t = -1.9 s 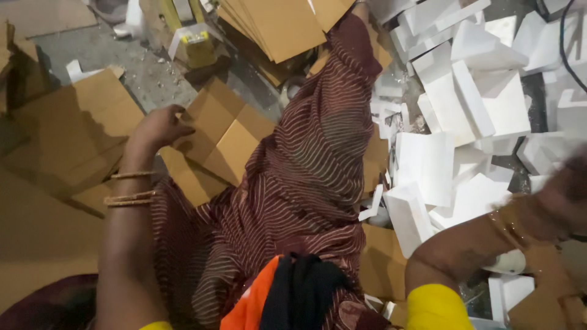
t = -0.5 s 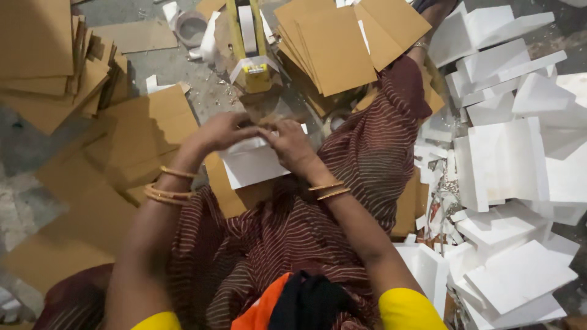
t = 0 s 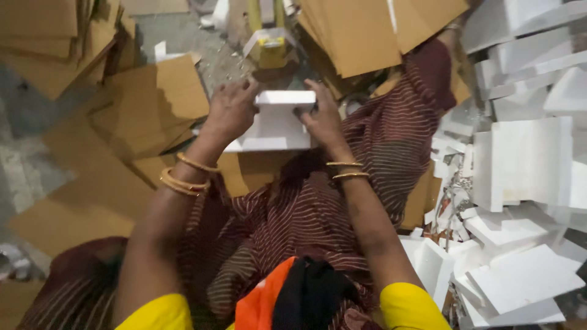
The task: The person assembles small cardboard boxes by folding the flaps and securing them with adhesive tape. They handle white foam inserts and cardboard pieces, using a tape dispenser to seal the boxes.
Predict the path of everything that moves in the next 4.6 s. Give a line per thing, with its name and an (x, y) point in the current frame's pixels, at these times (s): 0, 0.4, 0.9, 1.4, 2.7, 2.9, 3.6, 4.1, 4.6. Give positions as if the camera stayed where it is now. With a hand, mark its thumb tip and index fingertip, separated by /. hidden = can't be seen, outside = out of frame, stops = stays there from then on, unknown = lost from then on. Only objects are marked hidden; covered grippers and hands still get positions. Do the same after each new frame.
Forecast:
white L-shaped foam insert: (275, 121) (272, 127) (272, 128) (274, 128) (269, 130) (269, 130) (267, 128) (267, 130) (266, 121)
creased brown cardboard sheet: (280, 88) (274, 98) (276, 100) (281, 99) hidden hidden hidden hidden hidden
brown cardboard piece: (360, 32) (360, 32) (360, 32) (360, 32) (360, 32) (364, 34) (368, 29) (375, 25) (255, 161)
left hand: (256, 111)/(262, 89) (255, 117)/(257, 93) (263, 118)/(270, 92) (271, 119)/(279, 94) (269, 126)/(262, 107) (269, 127)/(263, 104) (268, 125)/(260, 104) stops
right hand: (297, 114)/(307, 80) (299, 112)/(316, 85) (290, 125)/(309, 87) (296, 115)/(301, 95) (332, 75)/(336, 66) (378, 53)/(405, 35) (377, 60)/(408, 43) (389, 56)/(410, 42) (309, 153)/(301, 139)

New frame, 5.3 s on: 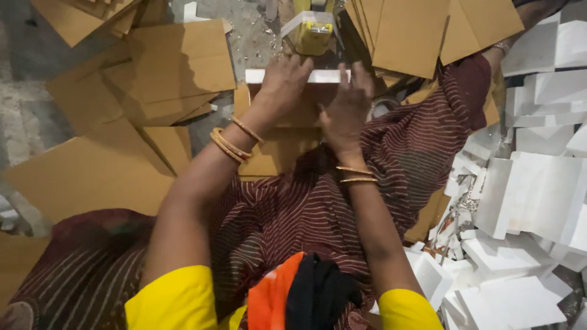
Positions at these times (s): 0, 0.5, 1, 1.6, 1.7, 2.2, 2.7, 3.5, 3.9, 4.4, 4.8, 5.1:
white L-shaped foam insert: (307, 77) (307, 72) (295, 70) (296, 71) (294, 68) (294, 65) (294, 69) (299, 84) (320, 71) (317, 68) (331, 66) (330, 65)
brown cardboard piece: (298, 106) (299, 102) (292, 101) (291, 101) (290, 98) (290, 98) (291, 102) (290, 113) (316, 100) (314, 97) (325, 94) (333, 92)
left hand: (297, 79)/(304, 63) (302, 88)/(305, 67) (285, 79)/(294, 57) (286, 72)/(290, 61) (289, 76)/(290, 59) (286, 71)/(288, 47) (292, 82)/(288, 64) (289, 91)/(296, 75) (273, 74)/(276, 61) (280, 75)/(281, 52) (293, 75)/(294, 52) (305, 74)/(295, 54)
right hand: (323, 103)/(348, 65) (320, 95)/(346, 59) (323, 93)/(325, 68) (330, 29)/(329, 31) (328, 63)/(327, 64) (328, 92)/(334, 85) (321, 55)/(320, 51) (321, 89)/(326, 76) (365, 80)/(360, 55) (322, 30)/(323, 33) (302, 83)/(302, 82) (300, 85)/(298, 85)

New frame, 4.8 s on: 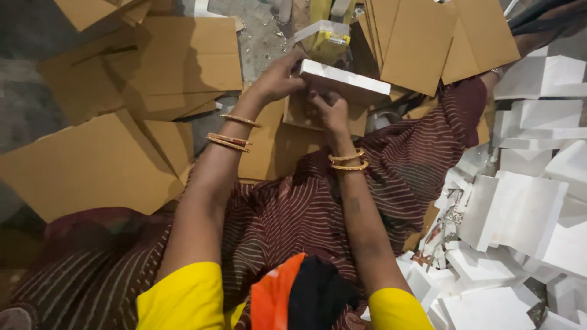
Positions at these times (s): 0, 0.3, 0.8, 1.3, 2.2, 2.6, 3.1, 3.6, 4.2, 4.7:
white L-shaped foam insert: (343, 79) (341, 78) (327, 73) (332, 88) (363, 51) (301, 73) (300, 68) (298, 69) (307, 70) (316, 94)
creased brown cardboard sheet: hidden hidden hidden hidden (360, 98) (292, 103) (294, 100) (297, 102) (301, 103) (305, 116)
brown cardboard piece: (335, 106) (342, 104) (324, 107) (325, 117) hidden hidden hidden hidden hidden hidden
left hand: (304, 83)/(307, 60) (316, 83)/(308, 62) (298, 85)/(305, 56) (297, 86)/(306, 75) (326, 80)/(320, 53) (291, 77)/(298, 55) (290, 74)/(292, 58) (287, 80)/(296, 46) (293, 84)/(306, 60) (305, 91)/(317, 79)
right hand: (312, 92)/(312, 91) (309, 93)/(306, 93) (325, 55)/(327, 57) (338, 78)/(335, 72) (351, 115)/(359, 103) (359, 50)/(355, 45) (327, 81)/(324, 82) (322, 92)/(329, 93) (336, 52)/(328, 54) (334, 90)/(333, 87)

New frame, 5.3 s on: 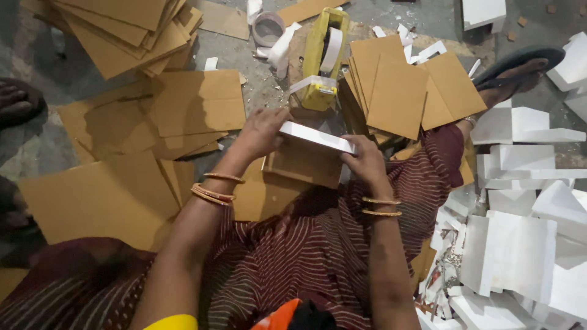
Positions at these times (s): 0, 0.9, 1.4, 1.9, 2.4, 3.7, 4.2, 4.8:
white L-shaped foam insert: (316, 138) (336, 135) (340, 135) (328, 130) (326, 137) (327, 138) (330, 139) (333, 140)
creased brown cardboard sheet: (305, 163) (310, 161) (334, 161) (319, 159) (320, 160) (314, 164) (319, 164) (322, 165)
left hand: (278, 137)/(289, 115) (298, 131)/(304, 110) (313, 136)/(305, 116) (296, 134)/(306, 115) (289, 137)/(296, 121) (306, 139)/(316, 119) (309, 130)/(314, 123) (312, 137)/(321, 124)
right hand: (343, 155)/(344, 137) (308, 145)/(306, 140) (308, 146)/(305, 143) (323, 110)/(325, 111) (312, 120)/(312, 117) (331, 153)/(334, 136) (343, 161)/(348, 130) (350, 160)/(348, 132)

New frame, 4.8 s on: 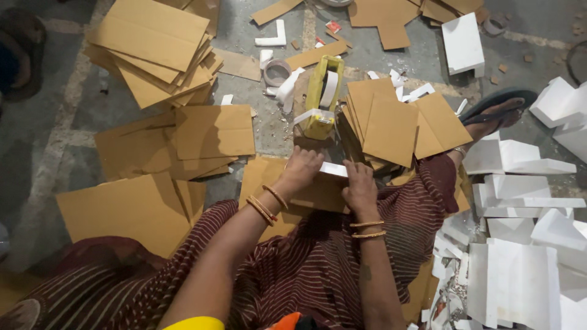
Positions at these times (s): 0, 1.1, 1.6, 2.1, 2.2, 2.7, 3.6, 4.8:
white L-shaped foam insert: (514, 282) (514, 282) (514, 282) (507, 274) (508, 275) (529, 255) (281, 220) (380, 168)
creased brown cardboard sheet: (271, 192) (271, 192) (271, 192) (271, 192) (271, 192) (271, 192) (279, 185) (280, 188)
left hand: (314, 167)/(321, 155) (284, 187)/(287, 164) (284, 198)/(296, 160) (283, 197)/(295, 162) (283, 197)/(295, 162) (274, 189)/(280, 168) (267, 174)/(267, 168) (272, 178)/(268, 159)
right hand: (349, 187)/(346, 161) (261, 179)/(259, 167) (441, 221)/(463, 213) (508, 293)/(563, 312) (513, 297)/(554, 319) (503, 268)/(523, 263) (309, 222)/(307, 199) (377, 203)/(387, 195)

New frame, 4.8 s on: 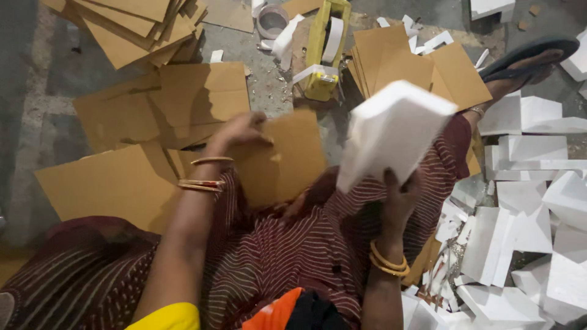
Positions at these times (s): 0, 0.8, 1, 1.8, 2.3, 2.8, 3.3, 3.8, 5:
white L-shaped foam insert: (393, 133) (287, 173) (280, 173) (283, 169) (298, 154) (296, 147) (295, 149) (299, 145) (296, 144)
creased brown cardboard sheet: (280, 158) (285, 141) (290, 138) (301, 129) (304, 121) (300, 115) (298, 115) (299, 114) (301, 120)
left hand: (271, 142)/(266, 122) (250, 130)/(244, 125) (272, 121)/(270, 111) (294, 143)/(279, 130) (289, 141)/(296, 126) (274, 131)/(273, 113) (272, 130)/(272, 118) (283, 135)/(278, 110) (296, 142)/(292, 120)
right hand: (385, 169)/(396, 161) (316, 177)/(316, 154) (308, 173)/(307, 151) (314, 170)/(311, 142) (324, 153)/(333, 131) (321, 148)/(334, 123) (317, 145)/(333, 124) (319, 141)/(340, 117) (316, 145)/(331, 128)

